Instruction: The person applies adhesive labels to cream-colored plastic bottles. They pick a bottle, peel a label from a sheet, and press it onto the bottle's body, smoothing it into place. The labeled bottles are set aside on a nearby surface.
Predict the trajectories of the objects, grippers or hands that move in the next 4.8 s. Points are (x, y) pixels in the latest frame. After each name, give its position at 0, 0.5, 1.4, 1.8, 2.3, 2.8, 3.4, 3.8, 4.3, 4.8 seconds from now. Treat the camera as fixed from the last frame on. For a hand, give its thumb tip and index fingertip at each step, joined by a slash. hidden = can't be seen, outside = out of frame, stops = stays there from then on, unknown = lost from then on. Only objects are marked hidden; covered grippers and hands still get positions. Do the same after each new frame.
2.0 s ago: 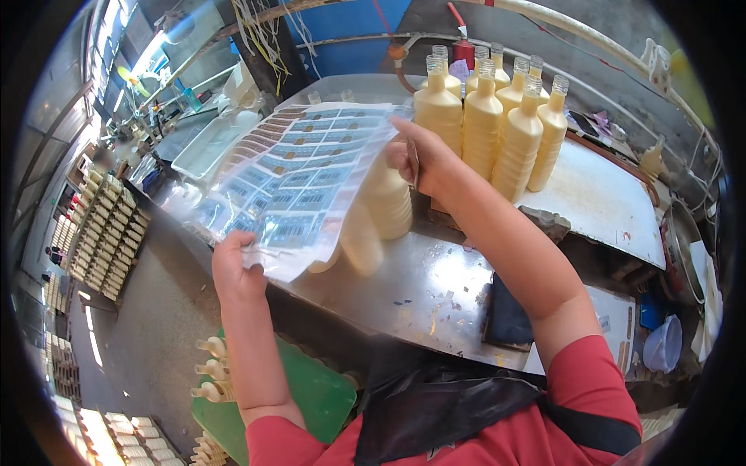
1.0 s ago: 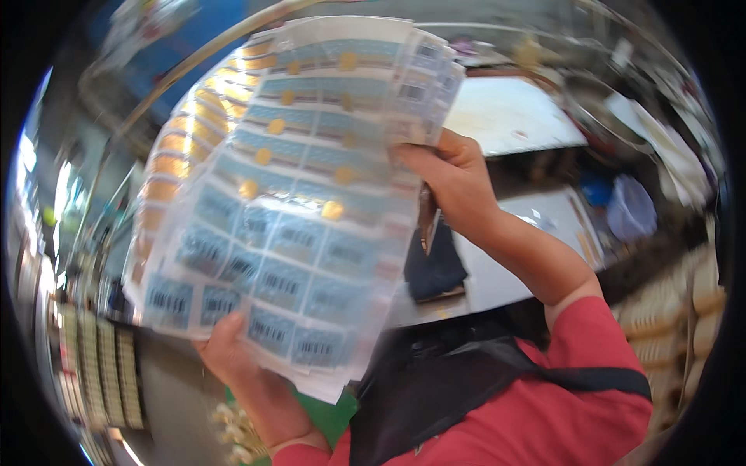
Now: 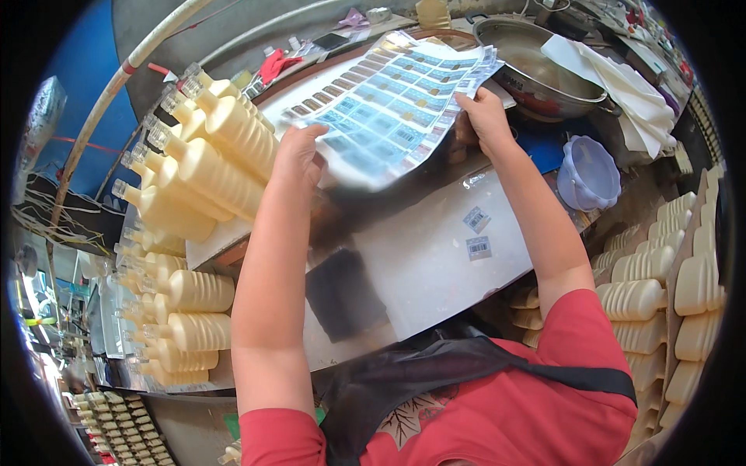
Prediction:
blue printed label sheets: (390, 116) (388, 115) (388, 105) (393, 104) (396, 108) (390, 120) (411, 95) (411, 110) (398, 119) (394, 114)
stack of white and gold label sheets: (344, 87) (336, 88) (349, 162) (348, 157) (354, 178) (328, 88) (335, 72) (324, 77) (351, 110) (351, 110)
brown scraper card: (464, 130) (427, 228) (419, 182) (433, 156) (409, 211) (402, 190) (392, 166) (385, 130) (440, 126) (430, 91)
left hand: (324, 127)/(316, 116) (313, 151)/(310, 128) (310, 153)/(310, 130) (309, 145)/(306, 136) (307, 115)/(306, 120) (298, 112)/(307, 114) (305, 88)/(308, 93) (298, 90)/(304, 89) (325, 102)/(294, 87) (345, 140)/(345, 125)
right hand: (457, 94)/(452, 94) (389, 188)/(389, 174) (399, 129)/(400, 137) (420, 116)/(413, 124) (394, 161)/(396, 162) (385, 204)/(385, 203) (357, 129)/(350, 111) (357, 93)/(347, 93) (409, 81)/(402, 79) (404, 35)/(392, 15)

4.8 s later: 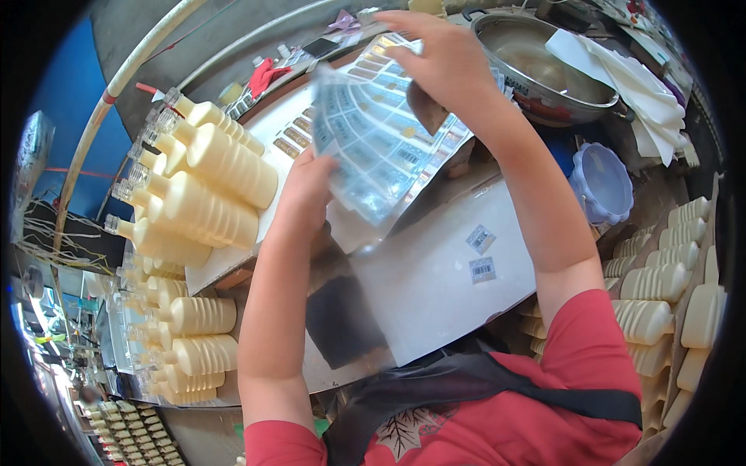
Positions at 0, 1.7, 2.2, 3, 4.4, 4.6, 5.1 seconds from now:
blue printed label sheets: (390, 128) (435, 101) (436, 100) (398, 114) (397, 108) (401, 104) (392, 115)
brown scraper card: (427, 107) (478, 241) (478, 239) (477, 238) (423, 214) (431, 183) (419, 190)
left hand: (338, 161)/(338, 142) (398, 169)/(407, 131) (429, 172)/(430, 138) (333, 137)/(336, 122) (314, 132)/(331, 128) (316, 136)/(335, 131) (328, 161)/(337, 154)
right hand: (394, 43)/(378, 20) (455, 203)/(449, 198) (456, 201)/(451, 199) (454, 195)/(447, 192) (387, 158)/(382, 155) (396, 134)/(389, 142) (390, 148)/(387, 156)

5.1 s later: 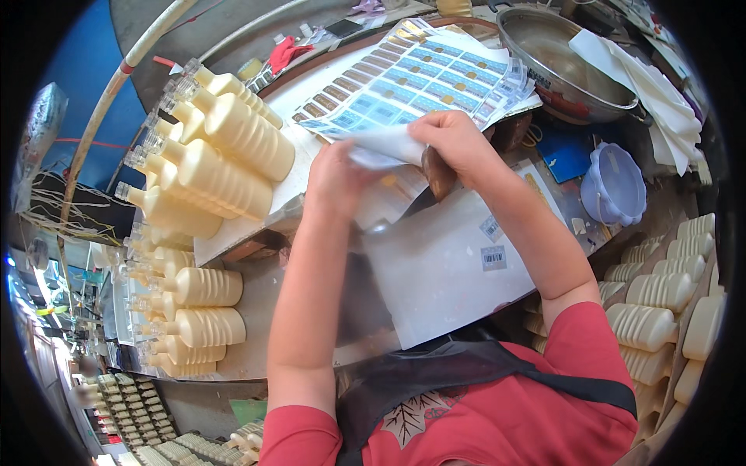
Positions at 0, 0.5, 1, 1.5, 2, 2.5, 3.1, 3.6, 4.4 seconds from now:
blue printed label sheets: (414, 96) (428, 86) (431, 91) (430, 86) (407, 101) (409, 108) (425, 68) (372, 0) (212, 120)
brown scraper card: (437, 172) (461, 123) (426, 196) (445, 159) (396, 217) (441, 232) (482, 136) (521, 69) (475, 50)
left hand: (347, 137)/(356, 131) (348, 161)/(347, 138) (349, 160)/(350, 135) (350, 159)/(351, 137) (333, 144)/(350, 129) (362, 152)/(355, 132) (361, 60)/(357, 43) outside (86, 211)/(88, 156)
right hand: (411, 127)/(407, 136) (448, 76)/(438, 86) (420, 127)/(411, 134) (441, 95)/(428, 101) (378, 178)/(373, 169) (418, 172)/(411, 172) (461, 83)/(434, 95) (500, 44)/(492, 42) outside

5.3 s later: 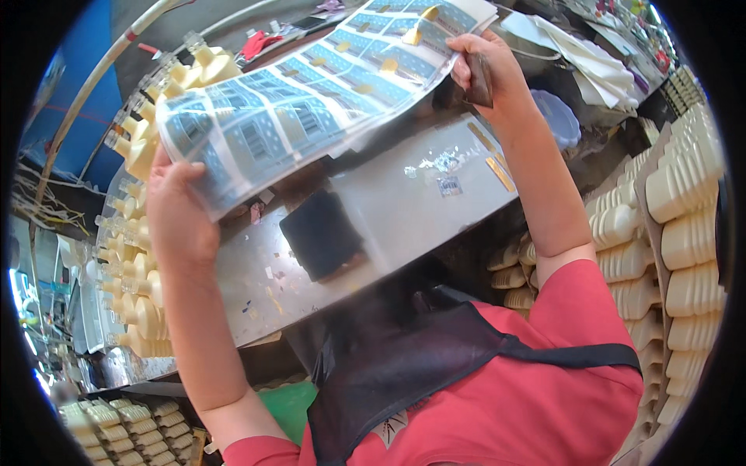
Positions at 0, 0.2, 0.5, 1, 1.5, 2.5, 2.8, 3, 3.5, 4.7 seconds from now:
blue printed label sheets: (321, 93) (374, 127) (426, 156) (441, 174) (440, 180) (440, 183) (441, 183) (446, 172) (441, 160) (325, 112)
brown scraper card: (479, 79) (502, 126) (528, 174) (527, 189) (523, 189) (524, 191) (520, 184) (528, 176) (535, 109) (420, 34)
left hand: (196, 168)/(194, 117) (259, 184)/(257, 138) (341, 206)/(337, 165) (376, 219)/(374, 184) (380, 217)/(380, 191) (378, 228)/(367, 200) (379, 228)/(367, 198) (379, 228)/(369, 197) (398, 233)/(396, 214) (251, 99)/(263, 70)
right hand: (449, 37)/(452, 31) (482, 91)/(478, 79) (518, 139)/(515, 129) (519, 161)/(518, 151) (516, 164)/(516, 155) (517, 162)/(516, 153) (511, 151)/(507, 135) (514, 132)/(508, 115) (492, 39)/(476, 23) (346, 19)/(286, 19)

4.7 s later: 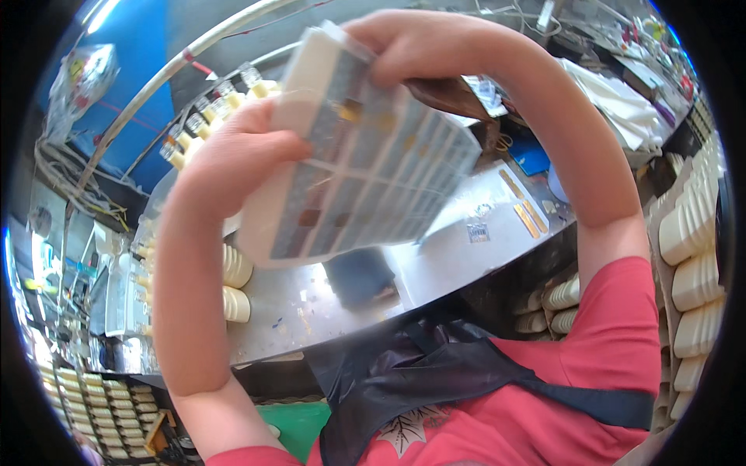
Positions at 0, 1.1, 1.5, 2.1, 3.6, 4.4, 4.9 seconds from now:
blue printed label sheets: (367, 163) (225, 197) (249, 177) (234, 190) (318, 109) (423, 127) (423, 127)
stack of white and gold label sheets: (484, 99) (408, 107) (416, 96) (423, 99) (423, 55) (484, 56) (444, 91)
brown scraper card: (449, 97) (435, 175) hidden hidden (455, 74) (497, 32) (369, 120)
left hand: (306, 147)/(315, 120) (141, 140)/(175, 119) (152, 141)/(185, 120) (140, 158)/(172, 132) (262, 24)/(287, 20) (350, 87)/(322, 69) (369, 72)/(375, 88)
right hand: (386, 82)/(336, 76) (411, 139)/(414, 139) (416, 128)/(415, 131) (414, 126)/(412, 126) (462, 35)/(462, 39) outside (400, 129)/(396, 129)

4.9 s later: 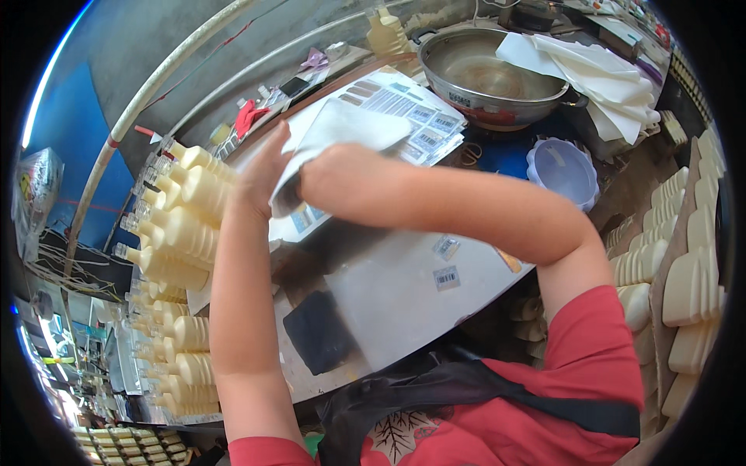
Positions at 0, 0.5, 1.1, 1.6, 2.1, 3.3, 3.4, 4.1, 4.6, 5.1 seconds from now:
stack of white and gold label sheets: (373, 128) (366, 145) (358, 162) (347, 142) (313, 134) (444, 280) (444, 279) (444, 262) (434, 267) (432, 262)
brown scraper card: (289, 190) (363, 221) (437, 253) (452, 205) (458, 154) (543, 262) (542, 263) (536, 298) (518, 303) (548, 274)
left hand: (282, 122)/(302, 131) (282, 155)/(293, 167) (267, 174)/(276, 167) (249, 132)/(269, 120) (175, 152)/(200, 118) (375, 278)/(349, 246) (374, 275)/(350, 243) (348, 244)/(340, 242) (339, 206)/(342, 208) (337, 228)/(336, 221)
right hand: (327, 192)/(324, 191) (307, 256)/(308, 230) (405, 208)/(406, 228) (429, 159)/(419, 176) (456, 109)/(442, 106) (538, 236)/(537, 223) (537, 236)/(536, 223) (526, 268)/(525, 271) (509, 273)/(511, 277) (544, 251)/(543, 244)

